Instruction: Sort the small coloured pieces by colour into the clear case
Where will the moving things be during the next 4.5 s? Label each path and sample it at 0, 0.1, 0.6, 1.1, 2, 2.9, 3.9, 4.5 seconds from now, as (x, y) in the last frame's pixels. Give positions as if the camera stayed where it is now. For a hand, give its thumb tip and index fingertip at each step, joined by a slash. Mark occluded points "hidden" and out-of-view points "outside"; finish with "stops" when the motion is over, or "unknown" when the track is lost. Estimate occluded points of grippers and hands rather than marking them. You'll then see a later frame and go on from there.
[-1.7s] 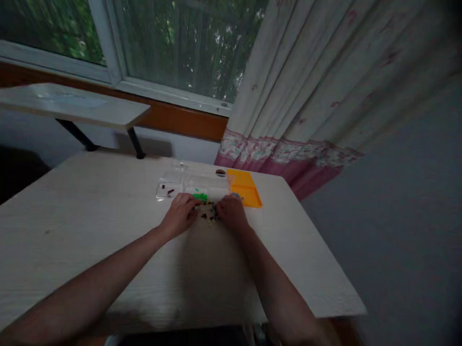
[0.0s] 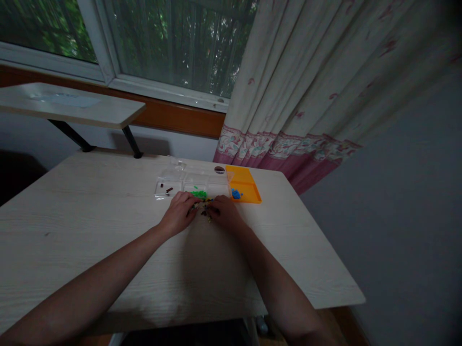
small blue piece: hidden hidden (204, 209) (204, 208) (236, 192) hidden hidden hidden
small blue piece: hidden hidden hidden hidden hidden hidden (202, 208) (237, 190)
left hand: (196, 208)/(202, 201) (196, 208)/(202, 202) (201, 213)/(203, 208) (199, 211)/(201, 211) (201, 213)/(199, 213) (199, 206)/(198, 208) (198, 205)/(200, 209) (198, 213)/(206, 205)
right hand: (208, 211)/(207, 209) (208, 210)/(206, 207) (206, 210)/(204, 209) (205, 210)/(203, 210) (238, 187)/(237, 189) (226, 194)/(224, 193) (204, 209)/(201, 208) (242, 186)/(240, 187)

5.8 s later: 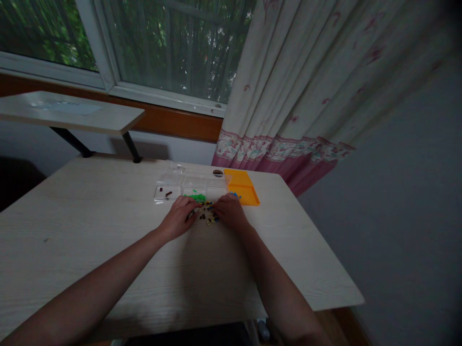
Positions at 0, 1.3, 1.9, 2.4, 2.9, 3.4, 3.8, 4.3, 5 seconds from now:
small blue piece: (213, 208) (235, 197) hidden hidden hidden hidden hidden hidden hidden
right hand: (213, 209)/(212, 208) (238, 193)/(236, 195) (223, 198)/(221, 198) (214, 204)/(212, 203) (213, 206)/(211, 205) (213, 202)/(211, 203) (201, 210)/(202, 212) (204, 211)/(200, 208) (206, 209)/(204, 208)

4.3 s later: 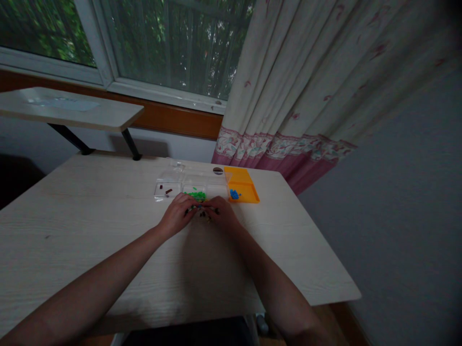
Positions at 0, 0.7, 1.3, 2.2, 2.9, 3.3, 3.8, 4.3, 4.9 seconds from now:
small blue piece: (201, 205) (205, 203) (241, 191) hidden hidden hidden hidden hidden hidden
left hand: (197, 209)/(200, 207) (197, 208)/(201, 207) (199, 209)/(203, 209) (195, 207)/(201, 204) (195, 207)/(201, 204) (195, 207)/(201, 204) (195, 207)/(201, 204) (182, 204)/(192, 199) (189, 211)/(193, 206)
right hand: (204, 209)/(200, 206) (206, 206)/(204, 206) (244, 189)/(242, 190) (218, 218)/(216, 219) (218, 217)/(216, 217) (224, 206)/(224, 207) (245, 191)/(243, 192) (244, 193)/(241, 194) (241, 194)/(239, 196)

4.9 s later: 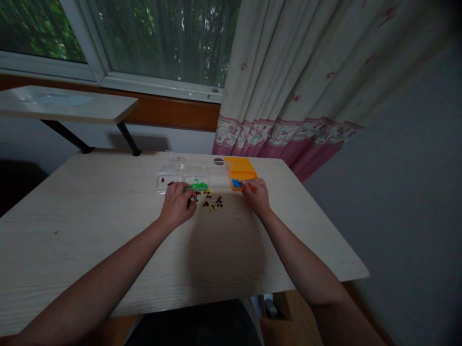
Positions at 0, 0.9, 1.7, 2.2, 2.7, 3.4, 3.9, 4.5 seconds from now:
right hand: (244, 182)/(241, 185) (231, 190)/(229, 191) (223, 196)/(218, 192) (225, 200)/(216, 190) (216, 204)/(210, 192) (214, 206)/(208, 198) (219, 202)/(211, 196) (214, 211)/(209, 203)

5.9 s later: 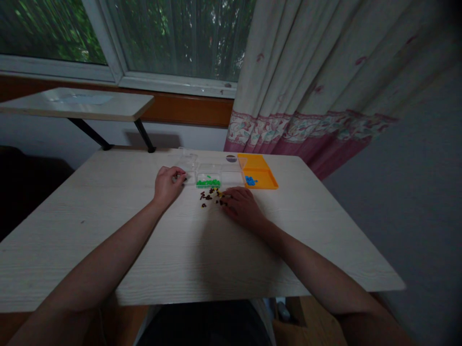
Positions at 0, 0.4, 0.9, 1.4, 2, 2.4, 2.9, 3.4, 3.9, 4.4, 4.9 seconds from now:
small dark brown piece: hidden hidden hidden hidden hidden (214, 202) (215, 202) (198, 182) (186, 172) (187, 175) hidden
left hand: (185, 175)/(184, 174) (186, 175)/(185, 175) (200, 186)/(200, 187) (210, 196)/(208, 196) (211, 200)/(213, 200) (213, 206)/(217, 205) (212, 205)/(216, 205) (195, 185)/(196, 183) (184, 175)/(184, 175) (185, 178)/(185, 177) (185, 179)/(187, 177)
right hand: (224, 207)/(221, 202) (224, 207)/(221, 201) (222, 207)/(221, 203) (223, 205)/(220, 203) (223, 204)/(221, 201) (221, 206)/(219, 204) (223, 205)/(220, 201) (236, 194)/(233, 193) (237, 198)/(233, 195) stops

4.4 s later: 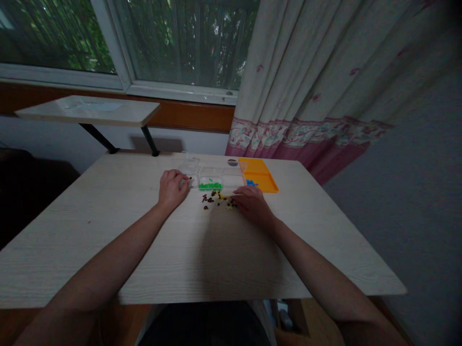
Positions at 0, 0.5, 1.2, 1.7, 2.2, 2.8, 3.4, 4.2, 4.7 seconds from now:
small dark brown piece: hidden hidden hidden hidden hidden (219, 201) (217, 200) (195, 180) (191, 178)
left hand: (188, 181)/(188, 180) (188, 182)/(190, 180) (204, 190)/(208, 187) (208, 200)/(212, 198) (217, 204)/(220, 199) (217, 205)/(220, 201) (215, 204)/(216, 201) (193, 182)/(192, 181) (188, 179)/(186, 179)
right hand: (237, 202)/(231, 198) (237, 203)/(231, 199) (236, 203)/(230, 200) (236, 201)/(233, 200) (228, 201)/(224, 202) (225, 203)/(221, 203) (230, 197)/(228, 199) (240, 198)/(238, 199) (238, 201)/(239, 202)

